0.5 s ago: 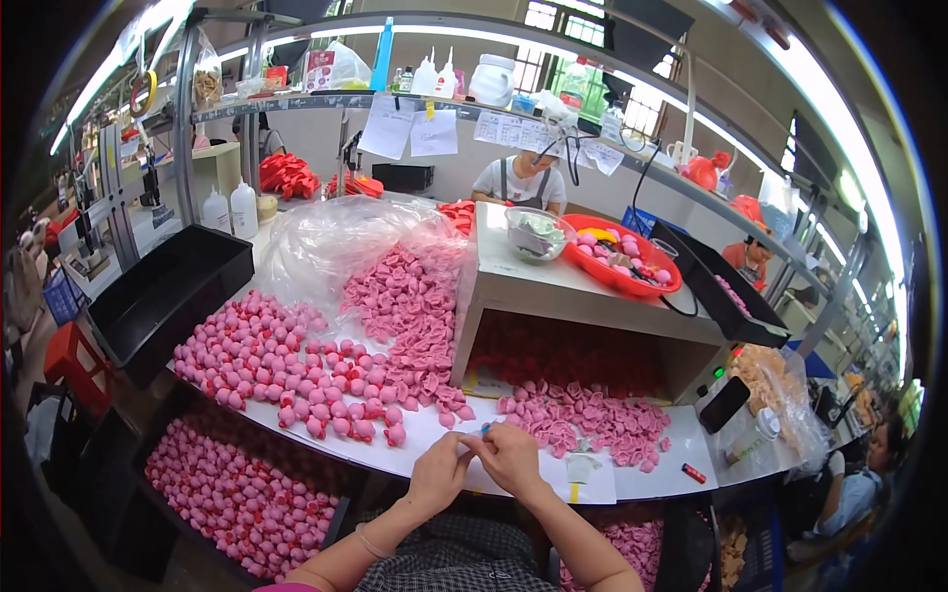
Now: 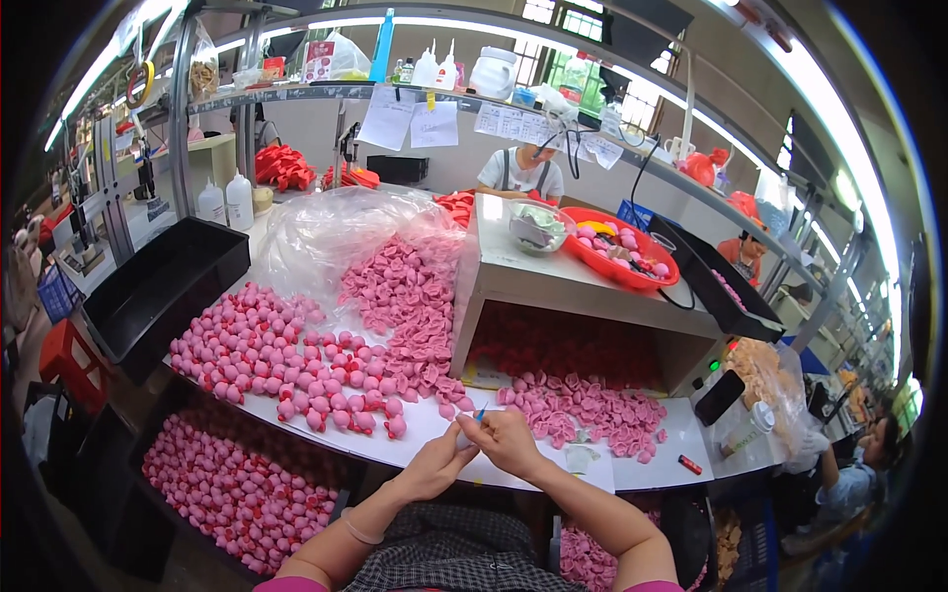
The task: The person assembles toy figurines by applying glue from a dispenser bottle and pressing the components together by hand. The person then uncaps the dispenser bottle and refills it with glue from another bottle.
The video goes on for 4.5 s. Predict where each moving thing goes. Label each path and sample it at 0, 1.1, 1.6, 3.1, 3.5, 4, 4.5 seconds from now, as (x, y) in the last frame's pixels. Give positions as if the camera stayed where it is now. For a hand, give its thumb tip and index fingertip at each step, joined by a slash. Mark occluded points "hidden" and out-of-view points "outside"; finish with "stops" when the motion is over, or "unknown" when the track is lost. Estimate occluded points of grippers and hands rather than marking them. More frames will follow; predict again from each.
small translucent glue dispenser bottle: (465, 438) (492, 450) (484, 446) (401, 394) (373, 388) (329, 369) (369, 362)
blue nozzle cap: (480, 416) (509, 405) (499, 398) hidden (463, 430) stops
larger white glue bottle with pointed spout: (446, 75) (446, 75) (446, 75) (446, 75) (446, 75) (446, 72) (488, 127)
left hand: (474, 448)/(466, 431) (482, 448)/(499, 468) (482, 455)/(502, 458) (398, 403)/(420, 414) (378, 399)/(394, 400) (333, 376)/(341, 367) (379, 376)/(379, 358)
right hand: (458, 420)/(480, 439) (501, 436)/(489, 425) (492, 423)/(472, 424) (467, 457)/(469, 436) (516, 174)/(520, 163) (440, 74)/(466, 67) (480, 125)/(474, 129)

